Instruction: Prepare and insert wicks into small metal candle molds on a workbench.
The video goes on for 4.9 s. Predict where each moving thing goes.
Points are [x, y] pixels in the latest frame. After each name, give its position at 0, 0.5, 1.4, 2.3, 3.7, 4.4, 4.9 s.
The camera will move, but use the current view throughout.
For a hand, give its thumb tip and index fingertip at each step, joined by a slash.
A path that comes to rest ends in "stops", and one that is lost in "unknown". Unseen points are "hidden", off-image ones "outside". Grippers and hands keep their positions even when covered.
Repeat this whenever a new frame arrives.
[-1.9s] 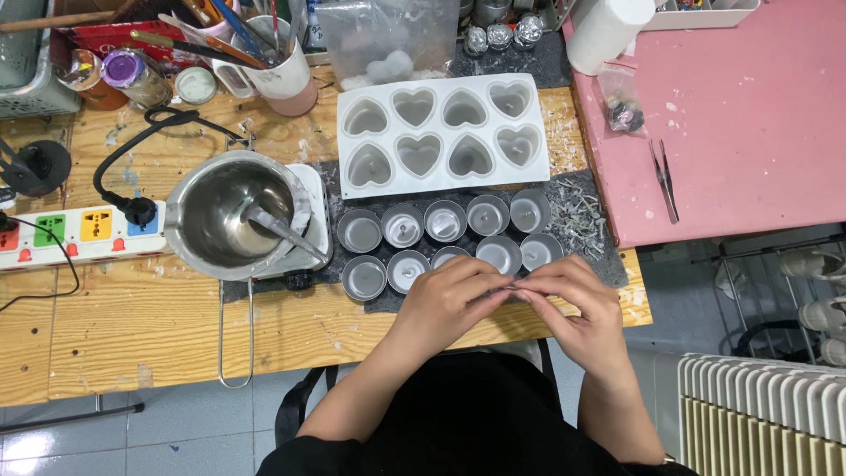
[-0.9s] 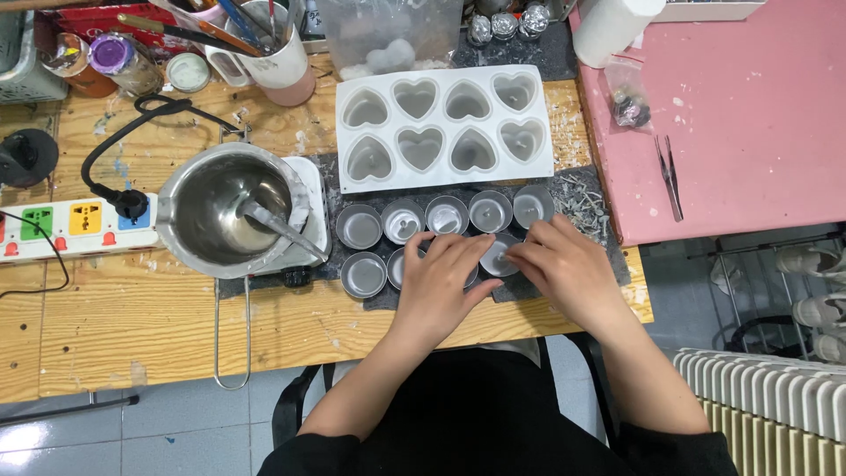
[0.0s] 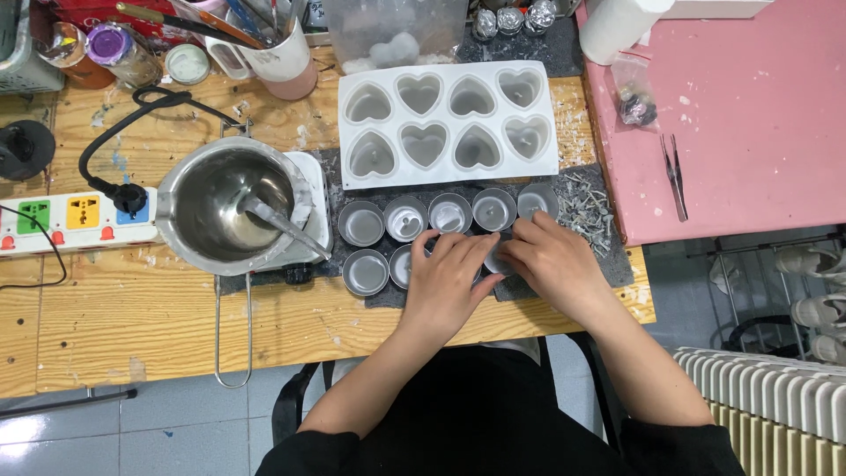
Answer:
short candle wick with metal tab: hidden hidden hidden hidden [562, 250] [517, 280] [507, 273]
left hand: [500, 282]/[495, 234] [500, 281]/[496, 235] [499, 281]/[495, 236] [503, 247]/[521, 216] [559, 262]/[545, 252] [513, 283]/[502, 275] [499, 285]/[505, 260]
right hand: [509, 266]/[508, 253] [509, 265]/[507, 252] [508, 264]/[506, 251] [611, 214]/[617, 200] [565, 257]/[566, 243] [527, 285]/[532, 280] [518, 274]/[510, 265]

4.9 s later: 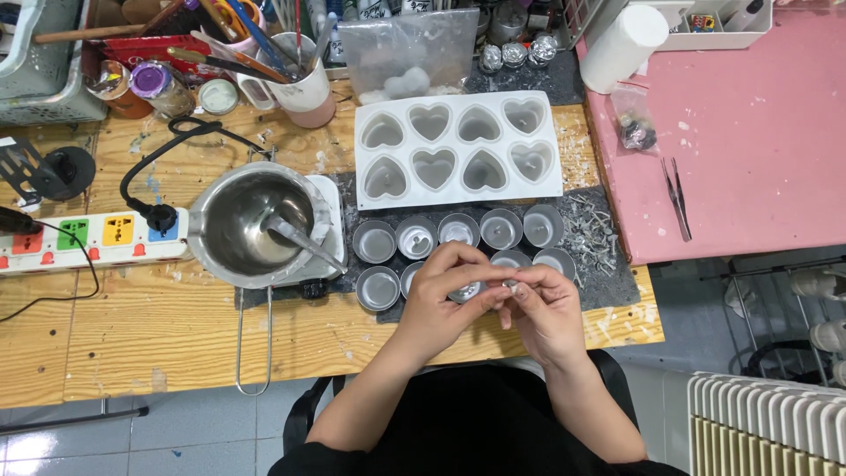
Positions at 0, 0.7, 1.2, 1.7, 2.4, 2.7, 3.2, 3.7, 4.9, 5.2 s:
short candle wick with metal tab: [510, 284] [488, 272] [481, 262] [463, 248] [463, 248] [463, 248] [459, 242] [457, 234] stops
left hand: [503, 294]/[508, 270] [478, 282]/[480, 266] [468, 270]/[473, 256] [462, 263]/[456, 239] [459, 259]/[456, 244] [461, 260]/[457, 246] [463, 264]/[451, 227] [444, 253]/[442, 225] stops
right hand: [521, 287]/[515, 278] [492, 284]/[496, 266] [490, 276]/[485, 258] [474, 248]/[472, 239] [469, 253]/[473, 242] [470, 252]/[472, 242] [473, 246]/[475, 236] [464, 236]/[467, 229] stops

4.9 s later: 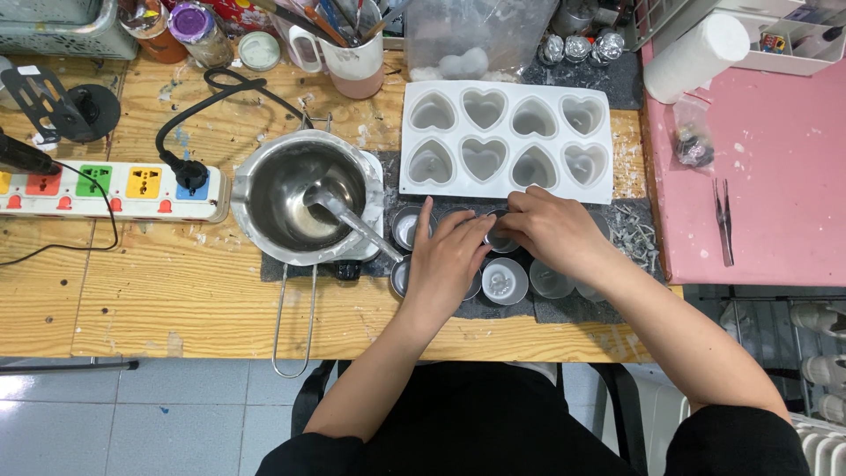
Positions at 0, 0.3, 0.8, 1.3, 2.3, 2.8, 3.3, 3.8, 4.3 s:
left hand: [488, 251]/[492, 218] [488, 250]/[492, 217] [488, 251]/[492, 219] [488, 252]/[491, 220] [600, 248]/[626, 233] [624, 228]/[619, 234] [625, 220]/[627, 215] [640, 230]/[644, 223] [653, 241]/[654, 227]
right hand: [509, 238]/[506, 231] [507, 239]/[507, 230] [506, 237]/[506, 230] [506, 238]/[509, 229] [655, 262]/[658, 241] [649, 252]/[655, 244] [656, 251]/[664, 242] stops

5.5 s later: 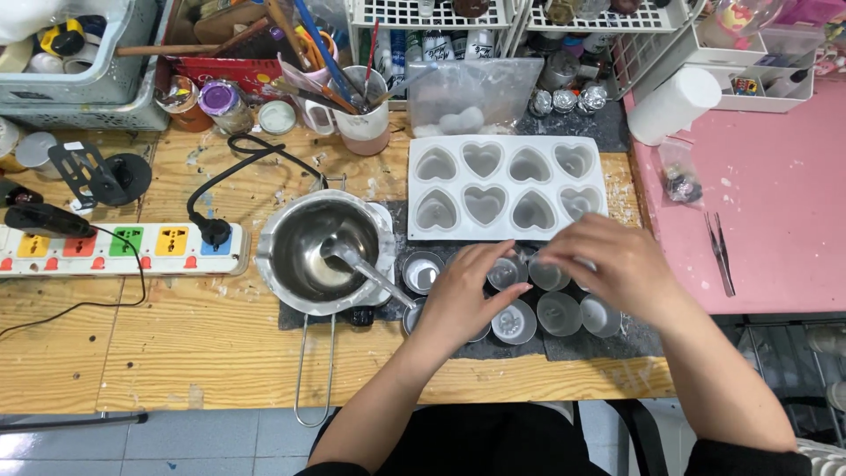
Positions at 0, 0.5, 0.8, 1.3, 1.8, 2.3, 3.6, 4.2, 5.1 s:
short candle wick with metal tab: [533, 257] [483, 198] [480, 196] [477, 197] [476, 197] [475, 198] [487, 199] stops
left hand: [525, 290]/[512, 242] [510, 280]/[480, 236] [507, 277]/[476, 231] [506, 275]/[477, 232] [507, 274]/[476, 233] [506, 274]/[476, 233] [526, 285]/[520, 252] [598, 285]/[610, 266] [614, 254]/[615, 257]
right hand: [549, 265]/[548, 255] [489, 204]/[492, 197] [488, 204]/[492, 198] [484, 203]/[488, 198] [482, 202]/[488, 197] [480, 203]/[484, 196] [546, 206]/[552, 190] [673, 275]/[674, 261] [658, 267]/[661, 264]

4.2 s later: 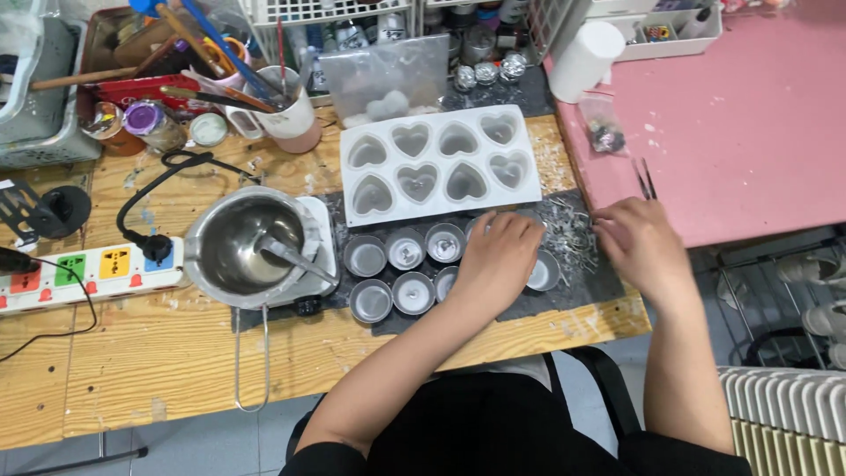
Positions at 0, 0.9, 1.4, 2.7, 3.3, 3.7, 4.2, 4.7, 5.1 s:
short candle wick with metal tab: hidden hidden hidden [578, 240] [543, 259] [528, 260] [508, 241] [510, 213] [514, 199]
left hand: [529, 253]/[538, 232] [555, 223]/[557, 225] [556, 222]/[556, 222] [579, 256]/[579, 230] [529, 266]/[533, 244] [513, 272]/[519, 249] [465, 248]/[468, 236] [452, 211]/[448, 211] [411, 172]/[410, 149]
right hand: [599, 233]/[599, 219] [589, 227]/[591, 224] [588, 222]/[594, 222] [580, 242]/[581, 240] [553, 266]/[561, 253] [543, 268]/[548, 255] [529, 250]/[531, 236] [530, 221]/[534, 209] [530, 203]/[535, 196]

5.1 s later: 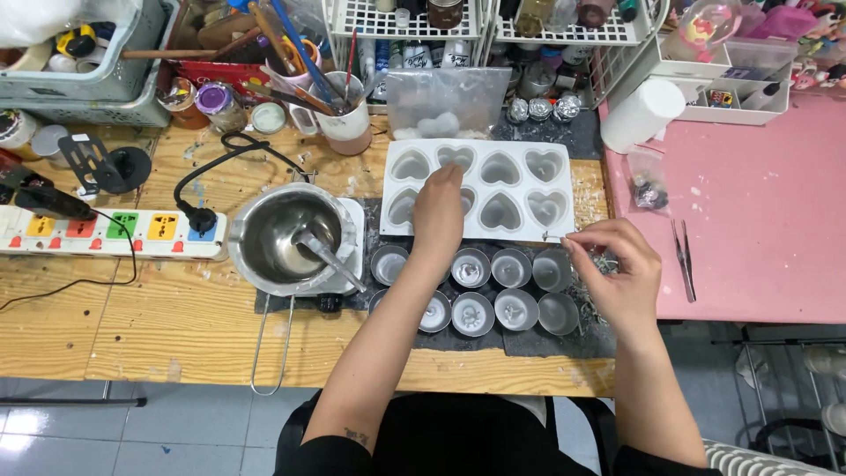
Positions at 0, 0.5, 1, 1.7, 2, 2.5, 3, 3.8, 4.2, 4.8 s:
short candle wick with metal tab: [553, 238] [484, 165] [456, 162] [455, 162] [454, 162] [454, 162] [453, 162] [455, 154] stops
left hand: [451, 190]/[455, 167] [463, 251]/[461, 237] [464, 259]/[453, 236] [466, 266]/[451, 237] [465, 266]/[452, 238] [465, 265]/[451, 238] [464, 265]/[451, 238] [471, 267]/[468, 240] [533, 286]/[540, 265] [583, 256]/[582, 254]
right hand: [567, 243]/[573, 237] [491, 168]/[496, 159] [462, 166]/[464, 159] [460, 167]/[462, 162] [459, 166]/[461, 161] [458, 166]/[461, 161] [457, 166]/[460, 161] [522, 171]/[527, 159] [616, 266]/[619, 253] [600, 267]/[603, 254]

